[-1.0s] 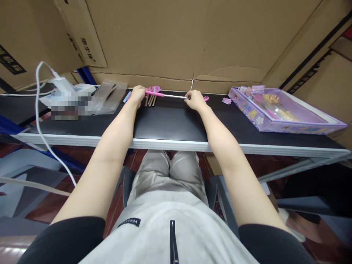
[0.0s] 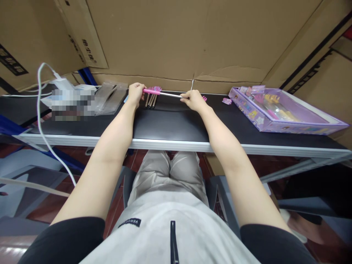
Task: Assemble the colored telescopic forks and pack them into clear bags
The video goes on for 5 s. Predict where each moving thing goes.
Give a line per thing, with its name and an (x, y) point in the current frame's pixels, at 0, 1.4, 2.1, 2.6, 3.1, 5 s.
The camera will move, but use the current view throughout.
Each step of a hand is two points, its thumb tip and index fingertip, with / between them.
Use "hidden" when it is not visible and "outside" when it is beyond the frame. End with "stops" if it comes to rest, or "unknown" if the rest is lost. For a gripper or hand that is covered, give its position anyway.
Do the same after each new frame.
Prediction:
pink fork handle sleeve: (151, 92) (158, 91) (158, 89) (155, 93) (156, 95) (159, 94)
left hand: (143, 88)/(145, 88) (149, 86)/(151, 89) (148, 80)/(149, 85) (143, 82)/(145, 88) (151, 79)/(150, 91) (151, 83)/(153, 90)

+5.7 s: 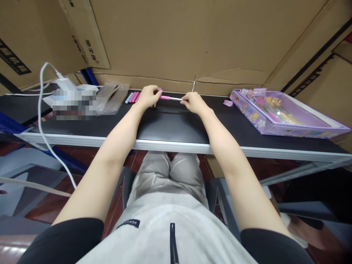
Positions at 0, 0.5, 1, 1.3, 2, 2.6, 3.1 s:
telescopic metal fork with pink head: (183, 100) (178, 101) (179, 99) (177, 92) (182, 94) (182, 96) (174, 102)
pink fork handle sleeve: (163, 98) (164, 101) (165, 100) (162, 97) (166, 100) (171, 104) (171, 114)
left hand: (160, 91)/(158, 95) (171, 104)/(170, 104) (169, 103)/(169, 103) (166, 99)/(166, 101) (171, 102)/(170, 102) (175, 104)/(170, 109) (174, 108)/(171, 108)
right hand: (178, 103)/(181, 107) (178, 104)/(179, 107) (179, 101)/(180, 102) (182, 91)/(186, 86) (184, 89)/(188, 92) (186, 90)/(191, 93) (189, 93)/(189, 93)

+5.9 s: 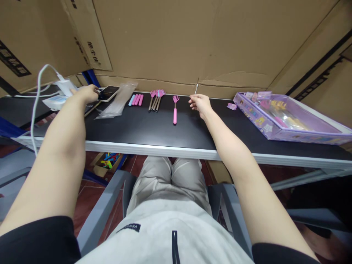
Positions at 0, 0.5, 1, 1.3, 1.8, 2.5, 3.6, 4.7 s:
telescopic metal fork with pink head: (175, 106) (175, 106) (175, 106) (175, 106) (176, 105) (179, 101) (186, 95) (191, 90)
pink fork handle sleeve: (175, 117) (175, 117) (175, 117) (175, 117) (174, 117) (168, 102) (170, 98) (154, 94)
right hand: (191, 99)/(190, 97) (192, 98)/(190, 97) (191, 98)/(190, 97) (188, 101)/(187, 100) (186, 104)/(184, 104) (183, 104)/(181, 101) (189, 86)/(188, 93) (217, 75)/(216, 90)

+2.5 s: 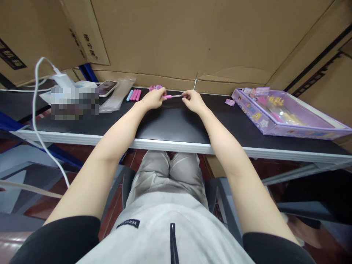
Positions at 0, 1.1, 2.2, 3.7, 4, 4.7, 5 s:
telescopic metal fork with pink head: (177, 96) (184, 90) (189, 85) (192, 89) (193, 88) (189, 87) (186, 89)
pink fork handle sleeve: (166, 97) (168, 93) (152, 89) hidden (146, 90) (166, 92) (170, 93)
left hand: (165, 99)/(167, 96) (170, 95)/(172, 95) (155, 89)/(154, 92) unknown
right hand: (181, 99)/(179, 97) (187, 80)/(186, 88) (214, 70)/(214, 85) (242, 73)/(235, 91) (235, 72)/(229, 88) (203, 71)/(200, 85) (190, 77)/(193, 89)

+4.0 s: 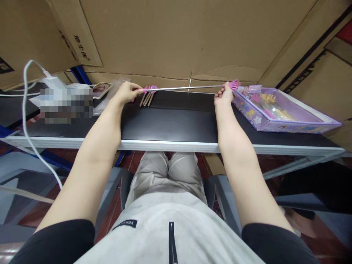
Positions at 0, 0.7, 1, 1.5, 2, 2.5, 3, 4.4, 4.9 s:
telescopic metal fork with pink head: (187, 87) (183, 86) (180, 89) (178, 90) (182, 85) (186, 88) (182, 85) (186, 85) (180, 87)
pink fork handle sleeve: (140, 90) (160, 92) (164, 93) (162, 95) (136, 87) (138, 86) (165, 90) (130, 81) (163, 90)
left hand: (147, 91)/(145, 94) (164, 93)/(162, 97) (168, 95)/(166, 99) (166, 96)/(164, 99) (140, 86)/(139, 90) (140, 87)/(141, 89) (168, 91)/(168, 94) (132, 81)/(132, 84) (165, 91)/(166, 94)
right hand: (228, 71)/(222, 87) (196, 70)/(194, 84) (183, 77)/(188, 88) (181, 81)/(184, 89) (223, 71)/(218, 84) (230, 86)/(228, 89) (191, 70)/(188, 83) (238, 85)/(234, 89) (185, 74)/(187, 87)

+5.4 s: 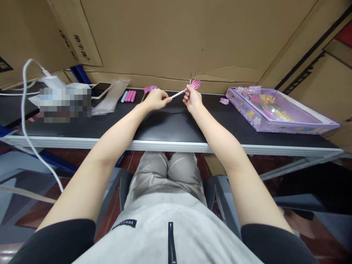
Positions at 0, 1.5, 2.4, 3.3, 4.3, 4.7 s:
telescopic metal fork with pink head: (180, 92) (170, 103) (172, 98) (171, 97) hidden hidden
pink fork handle sleeve: (166, 100) (173, 111) (176, 106) (173, 105) hidden hidden
left hand: (171, 99)/(167, 105) (172, 106)/(170, 110) (172, 107)/(175, 106) (174, 109)/(175, 105) (170, 110)/(172, 104) (170, 110)/(172, 104)
right hand: (184, 80)/(187, 90) (172, 106)/(169, 104) (174, 105)/(173, 101) (173, 109)/(168, 109) unknown

